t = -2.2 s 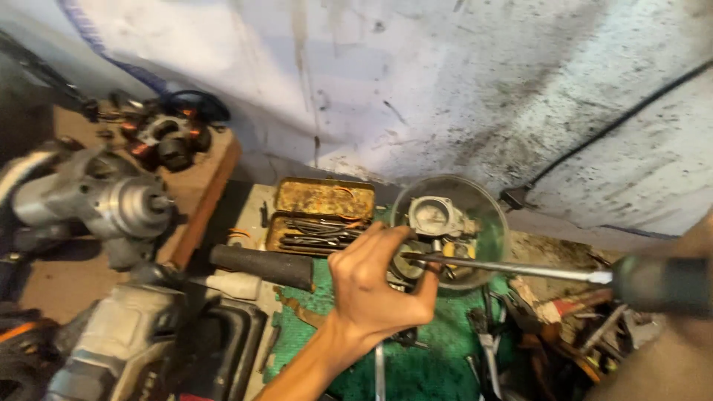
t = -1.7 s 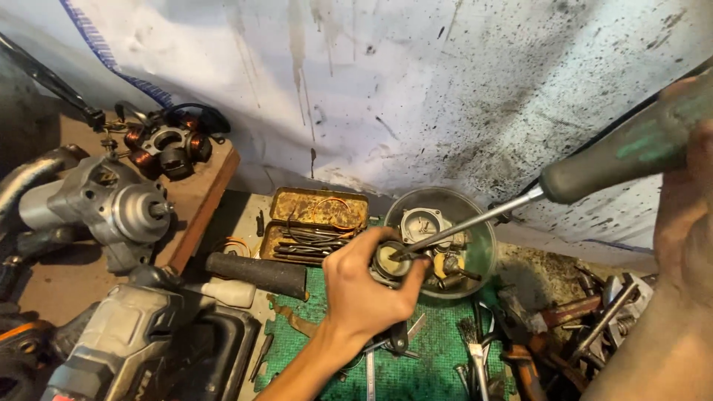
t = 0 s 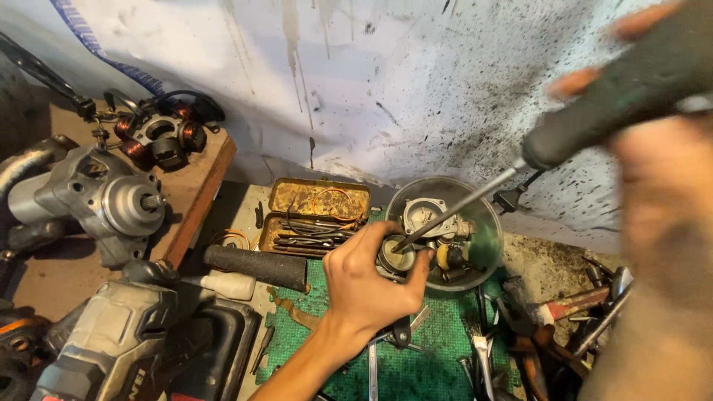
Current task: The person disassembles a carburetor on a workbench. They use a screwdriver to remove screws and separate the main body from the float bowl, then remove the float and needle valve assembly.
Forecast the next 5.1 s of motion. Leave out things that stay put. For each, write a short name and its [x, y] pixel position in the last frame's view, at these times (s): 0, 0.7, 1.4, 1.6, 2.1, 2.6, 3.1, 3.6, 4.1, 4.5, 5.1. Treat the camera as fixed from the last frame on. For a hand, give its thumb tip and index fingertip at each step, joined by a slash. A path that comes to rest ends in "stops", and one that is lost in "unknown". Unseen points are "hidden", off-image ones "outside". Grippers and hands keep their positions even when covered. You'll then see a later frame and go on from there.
long screwdriver with dark green handle: [527, 159] [528, 177] [524, 177] [545, 172] [529, 166] [533, 179] [546, 188] [552, 189] [564, 187] [645, 172] [702, 162]
metal carburetor body: [397, 255] [393, 254] [403, 260] [399, 256] [394, 253] [395, 251] [394, 251] [391, 249] [394, 248] [445, 228] [459, 216]
round brass throttle plate: [398, 253] [395, 250] [404, 258] [400, 254] [395, 251] [396, 249] [395, 249] [392, 246] [395, 245] [446, 227] [460, 215]
left hand: [421, 253]/[399, 227] [416, 257]/[397, 232] [425, 256]/[405, 232] [425, 253]/[402, 233] [417, 248]/[395, 228] [414, 249]/[395, 225] [416, 248]/[396, 226] [412, 245]/[391, 225] [415, 246]/[395, 223] [467, 229]/[447, 205] [474, 219]/[466, 194]
right hand: [634, 150]/[676, 89] [434, 222]/[438, 193] [452, 225]/[459, 201] [459, 223]/[455, 195] [443, 219]/[456, 179] [438, 220]/[455, 184] [447, 211]/[456, 185] [453, 213]/[467, 181] [458, 223]/[474, 177] [515, 205]/[531, 177] [566, 186]/[576, 175]

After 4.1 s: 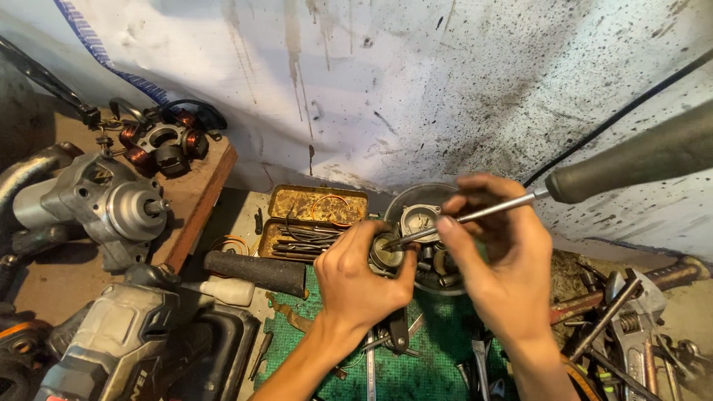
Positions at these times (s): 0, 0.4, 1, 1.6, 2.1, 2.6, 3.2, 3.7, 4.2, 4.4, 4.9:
long screwdriver with dark green handle: [548, 192] [628, 177] [681, 168] [677, 163] [675, 163] [663, 169] [678, 233] [706, 204] [544, 188] [550, 186] [526, 196]
metal carburetor body: [387, 252] [437, 232] [450, 221] [446, 223] [448, 221] [449, 223] [448, 221] [444, 221] [436, 217] [437, 221] [429, 200]
round brass throttle plate: [388, 250] [437, 231] [451, 220] [448, 222] [451, 220] [451, 222] [449, 220] [445, 220] [439, 211] [436, 207] [429, 198]
left hand: [408, 250]/[388, 228] [458, 233]/[438, 210] [465, 223]/[458, 198] [469, 222]/[454, 203] [471, 221]/[455, 201] [465, 220]/[454, 199] [465, 223]/[453, 199] [463, 226]/[454, 201] [458, 215]/[459, 206] [462, 233]/[467, 223] [468, 212]/[448, 185]
right hand: [447, 227]/[462, 182] [504, 210]/[518, 182] [553, 190]/[563, 180] [554, 178]/[568, 175] [551, 178]/[568, 176] [534, 188]/[555, 177] [570, 174]/[546, 203] [678, 172]/[607, 225] [512, 189]/[490, 199] [522, 183]/[497, 197] [485, 208]/[485, 206]

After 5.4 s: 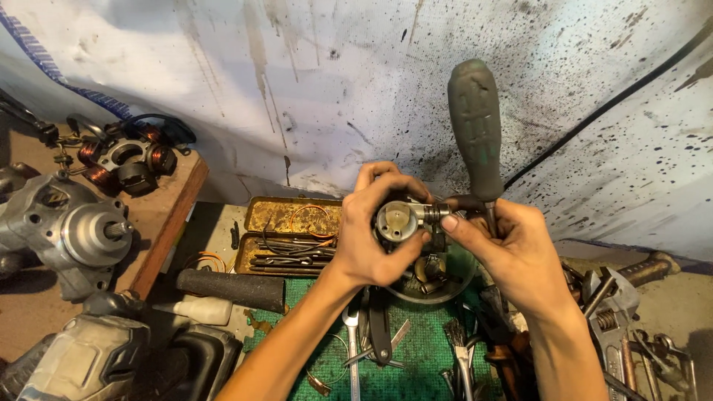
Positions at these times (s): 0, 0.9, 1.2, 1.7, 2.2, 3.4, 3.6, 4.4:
long screwdriver with dark green handle: [488, 198] [499, 194] [502, 194] [514, 189] [471, 209] [481, 207] [488, 205] [470, 218]
metal carburetor body: [398, 221] [390, 216] [388, 215] [374, 212] [396, 227] [399, 237] [390, 233] [390, 233]
throttle shaft with spring and lever: [439, 212] [441, 213] [445, 212] [463, 211] hidden hidden hidden hidden
round brass throttle plate: [397, 216] [389, 214] [387, 214] [372, 211] [394, 225] [445, 237] hidden hidden
left hand: [417, 235]/[415, 201] [409, 225]/[404, 201] [408, 223]/[401, 200] [390, 222]/[388, 196] [408, 234]/[407, 210] [416, 242]/[409, 216] [400, 242]/[397, 208] [350, 224]/[375, 200]
right hand: [449, 226]/[450, 219] [452, 235]/[452, 206] [459, 231]/[458, 203] [486, 207]/[491, 220] [454, 228]/[456, 207] [456, 227]/[459, 236] [458, 223]/[459, 221] [441, 258]/[438, 231]

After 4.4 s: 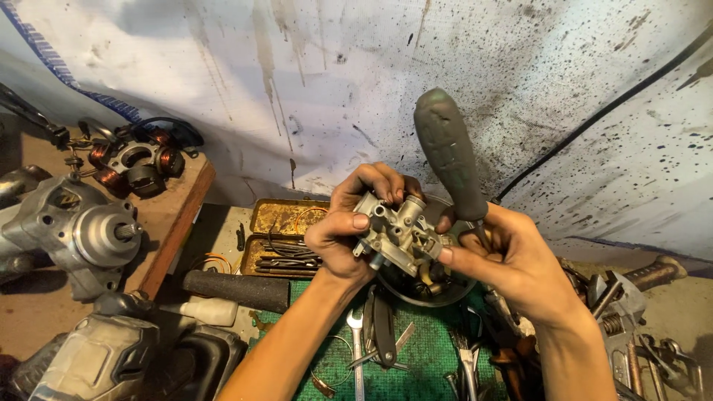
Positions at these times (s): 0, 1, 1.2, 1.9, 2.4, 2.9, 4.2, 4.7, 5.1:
long screwdriver with dark green handle: [475, 218] [494, 199] [490, 202] [491, 212] [498, 205] [527, 198] [544, 195] [535, 195] [532, 196]
metal carburetor body: [396, 233] [438, 227] [436, 226] [423, 211] [428, 210] [410, 217] [440, 255] [427, 240] [426, 238]
left hand: [357, 224]/[381, 200] [421, 184]/[440, 208] [420, 184]/[433, 211] [413, 181]/[411, 182] [424, 186]/[416, 194] [377, 190]/[404, 185] [464, 240]/[434, 231] [428, 225]/[421, 204] [438, 264]/[451, 249]
right hand: [446, 258]/[443, 232] [467, 209]/[464, 221] [468, 210]/[470, 228] [449, 229]/[452, 198] [460, 221]/[462, 214] [487, 215]/[484, 203] [512, 196]/[501, 197] [504, 195]/[495, 197] [501, 195]/[491, 197]

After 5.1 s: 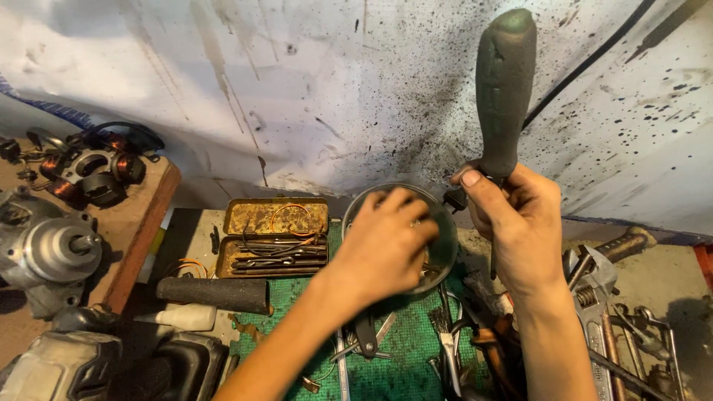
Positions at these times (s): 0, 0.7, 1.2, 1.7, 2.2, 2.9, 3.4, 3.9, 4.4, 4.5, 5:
long screwdriver with dark green handle: [498, 176] [500, 174] [503, 175] [477, 188] [489, 181] [493, 179] [491, 181] [489, 181] [480, 193] [479, 195] [489, 194]
metal carburetor body: [394, 227] [391, 223] [391, 223] [391, 223] [389, 217] [387, 211] [429, 243] [420, 250] stops
throttle shaft with spring and lever: hidden hidden [424, 223] [427, 203] hidden hidden hidden hidden [396, 197] [396, 194] [416, 194]
left hand: [414, 253]/[427, 236] [402, 272]/[418, 248] [422, 221]/[423, 208] [414, 220]/[427, 190] [406, 246]/[429, 228] [374, 193]/[376, 168] [425, 238]/[421, 218] [377, 282]/[361, 260] [387, 228]/[393, 192] [389, 225]/[393, 185] [405, 219]/[412, 180]
right hand: [467, 178]/[459, 181] [470, 176]/[463, 180] [474, 176]/[466, 179] [450, 197]/[442, 188] [461, 182]/[452, 176] [464, 179]/[457, 174] [463, 181]/[456, 176] [462, 181]/[455, 177] [451, 195]/[445, 192] [446, 202]/[437, 196] [462, 199]/[460, 194]

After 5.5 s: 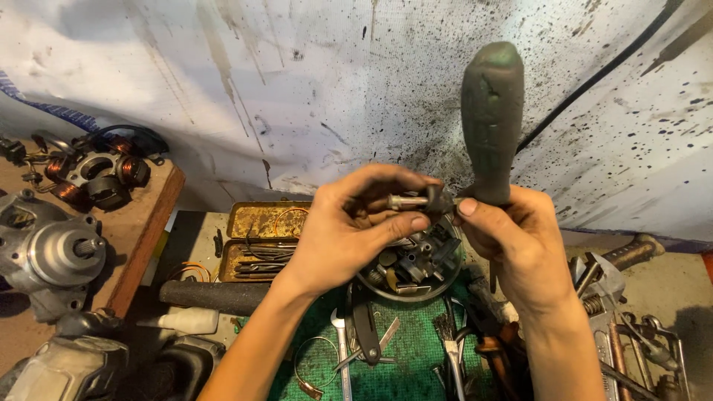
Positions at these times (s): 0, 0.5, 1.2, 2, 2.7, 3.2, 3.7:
long screwdriver with dark green handle: [491, 202] [491, 202] [493, 194] [468, 231] [455, 240] [441, 250] [441, 250]
throttle shaft with spring and lever: [426, 202] [437, 215] [429, 193] [418, 195] [431, 224] [441, 262] [425, 267]
left hand: [420, 223]/[419, 183] [435, 234]/[436, 206] [415, 203]/[422, 185] [403, 195]/[409, 156] [428, 235]/[430, 200] [441, 280]/[433, 251] [415, 290]/[415, 269]
right hand: [470, 204]/[472, 222] [478, 206]/[478, 225] [463, 209]/[462, 190] [445, 243]/[462, 221] [445, 258]/[444, 220] [460, 294]/[454, 255] [434, 279]/[446, 254]

